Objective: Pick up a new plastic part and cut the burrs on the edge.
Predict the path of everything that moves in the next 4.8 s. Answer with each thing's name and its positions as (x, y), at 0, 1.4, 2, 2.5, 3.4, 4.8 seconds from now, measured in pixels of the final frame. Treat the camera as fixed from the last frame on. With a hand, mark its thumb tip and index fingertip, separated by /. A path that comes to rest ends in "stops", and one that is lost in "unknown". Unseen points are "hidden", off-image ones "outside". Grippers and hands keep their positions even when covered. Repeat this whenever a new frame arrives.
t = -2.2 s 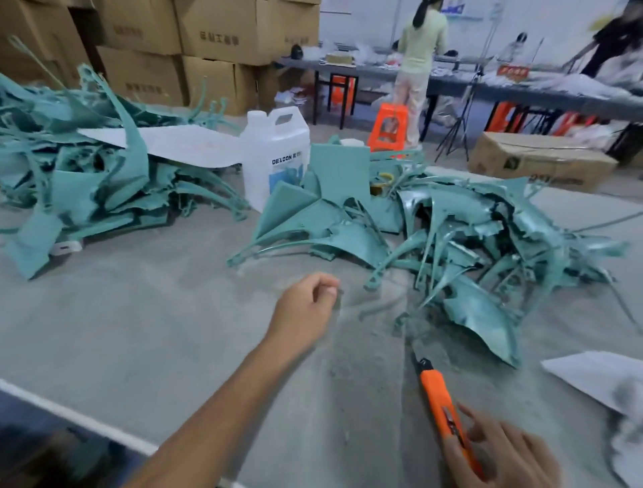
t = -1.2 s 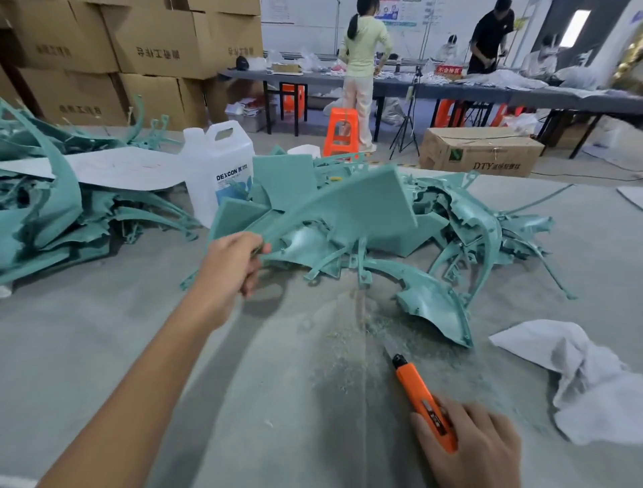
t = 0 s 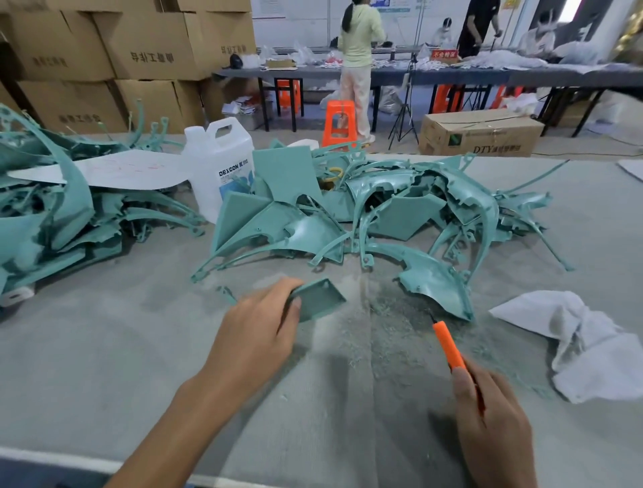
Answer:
orange utility knife: (454, 357) (323, 360) (328, 364) (321, 326) (341, 327) (376, 302)
left hand: (297, 300)/(304, 292) (305, 308)/(292, 311) (304, 306)/(291, 308) (305, 307)/(297, 311) (306, 307)/(300, 310) (304, 313)/(304, 321)
right hand: (461, 364)/(453, 353) (317, 360)/(307, 363) (324, 363)/(313, 363) (312, 325)/(297, 324) (334, 329)/(322, 327) (379, 322)/(374, 294)

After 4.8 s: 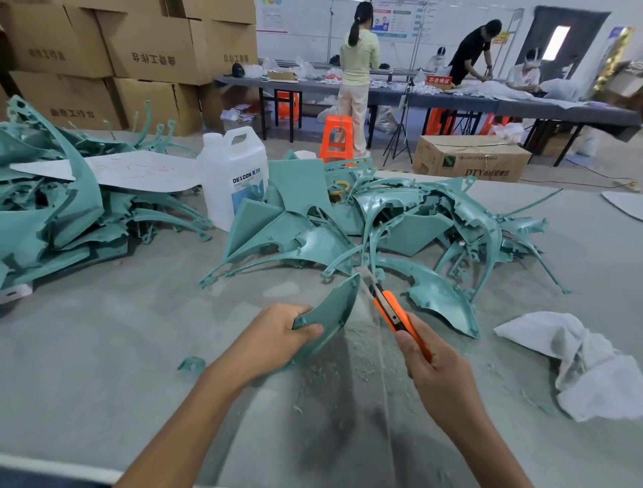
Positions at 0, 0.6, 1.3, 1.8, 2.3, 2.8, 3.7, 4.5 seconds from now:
green plastic part: (330, 312) (326, 310) (329, 313) (326, 316) (329, 314) (323, 320) (324, 329) (355, 359)
orange utility knife: (396, 316) (393, 307) (374, 302) (358, 307) (355, 358) (382, 360) (371, 342) (438, 296)
left hand: (322, 323)/(323, 331) (320, 321)/(316, 333) (321, 324)/(313, 337) (322, 326)/(318, 334) (320, 324)/(320, 322) (319, 336)/(304, 330) (320, 344)/(314, 346) (333, 375)/(346, 367)
right hand: (400, 336)/(393, 307) (394, 328)/(388, 308) (376, 323)/(366, 306) (358, 326)/(342, 315) (352, 363)/(336, 352) (389, 387)/(383, 362) (375, 365)/(360, 329) (422, 298)/(419, 317)

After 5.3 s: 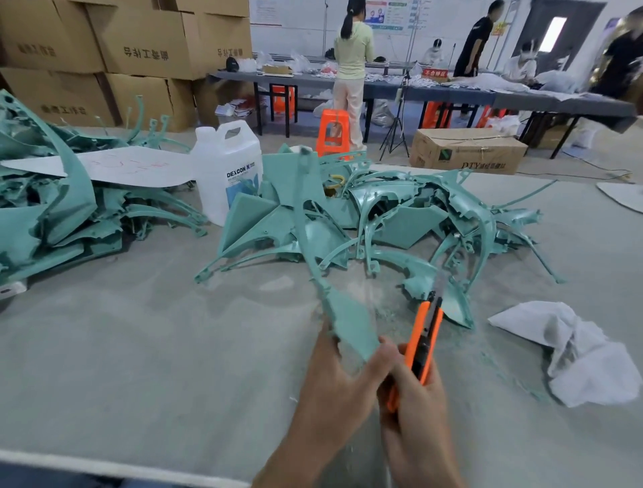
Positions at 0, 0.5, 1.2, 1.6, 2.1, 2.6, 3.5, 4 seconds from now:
green plastic part: (349, 317) (361, 393) (358, 399) (365, 395) (364, 398) (362, 395) (347, 354) (346, 363)
orange utility knife: (421, 342) (447, 357) (373, 372) (393, 368) (386, 370) (401, 371) (393, 360) (368, 353)
left hand: (390, 338)/(372, 324) (352, 369)/(348, 374) (350, 367)/(326, 362) (350, 367)/(324, 362) (348, 366)/(324, 362) (343, 365)/(325, 338) (314, 351)/(301, 367) (315, 353)/(303, 370)
right hand: (375, 352)/(386, 346) (419, 378)/(431, 380) (373, 389)/(368, 361) (394, 389)/(389, 358) (390, 387)/(383, 355) (401, 395)/(397, 372) (391, 389)/(387, 367) (368, 364)/(360, 346)

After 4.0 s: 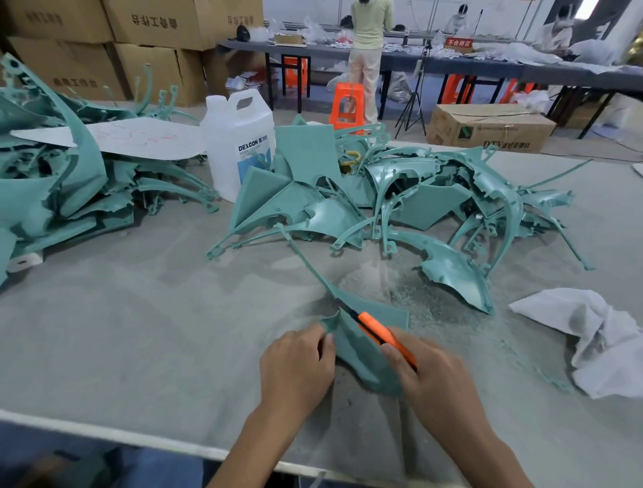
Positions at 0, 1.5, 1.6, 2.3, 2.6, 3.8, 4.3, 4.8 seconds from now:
green plastic part: (360, 345) (363, 359) (360, 360) (339, 349) (338, 347) (286, 361) (237, 349) (229, 294)
orange utility knife: (384, 336) (394, 335) (393, 341) (387, 340) (420, 264) (439, 292) (434, 312) (398, 333)
left hand: (328, 334)/(316, 351) (379, 360)/(312, 303) (379, 362)/(315, 303) (363, 371)/(297, 302) (358, 375)/(299, 303) (292, 390)/(274, 306) (343, 299)/(338, 306) (312, 330)/(317, 318)
right hand: (384, 347)/(375, 328) (402, 347)/(392, 332) (399, 354)/(386, 337) (393, 353)/(388, 341) (427, 275)/(424, 262) (446, 311)/(441, 295) (444, 335)/(438, 318) (396, 354)/(404, 327)

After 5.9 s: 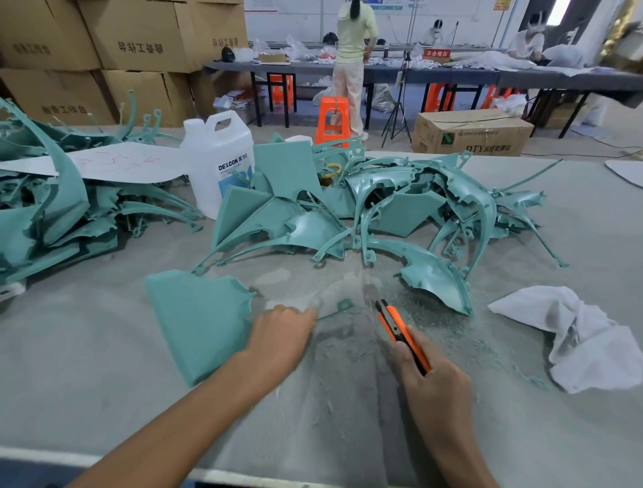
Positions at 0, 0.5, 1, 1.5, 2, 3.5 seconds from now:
green plastic part: (204, 320) (300, 331) (290, 310) (304, 313) (294, 316) (271, 295)
orange utility knife: (401, 335) (414, 327) (417, 326) (418, 326) (373, 350) (360, 310)
left hand: (308, 317)/(306, 314) (326, 257)/(319, 272) (280, 349)/(269, 306) (297, 335)/(307, 315) (293, 334)/(305, 306) (260, 314)/(279, 297)
right hand: (399, 347)/(405, 324) (410, 344)/(418, 323) (414, 342)/(420, 324) (415, 348)/(421, 328) (388, 397)/(383, 335) (370, 355)/(361, 291)

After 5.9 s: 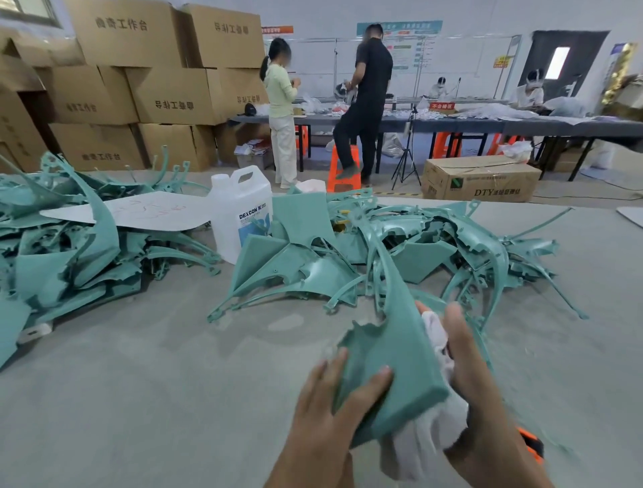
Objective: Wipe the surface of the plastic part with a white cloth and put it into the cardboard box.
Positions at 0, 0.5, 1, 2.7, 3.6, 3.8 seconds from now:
green plastic part: hidden (340, 362) (342, 391) hidden hidden hidden
orange utility knife: (524, 441) (524, 441) (524, 441) hidden hidden (458, 408)
white cloth: hidden (418, 428) (381, 325) hidden hidden (563, 402)

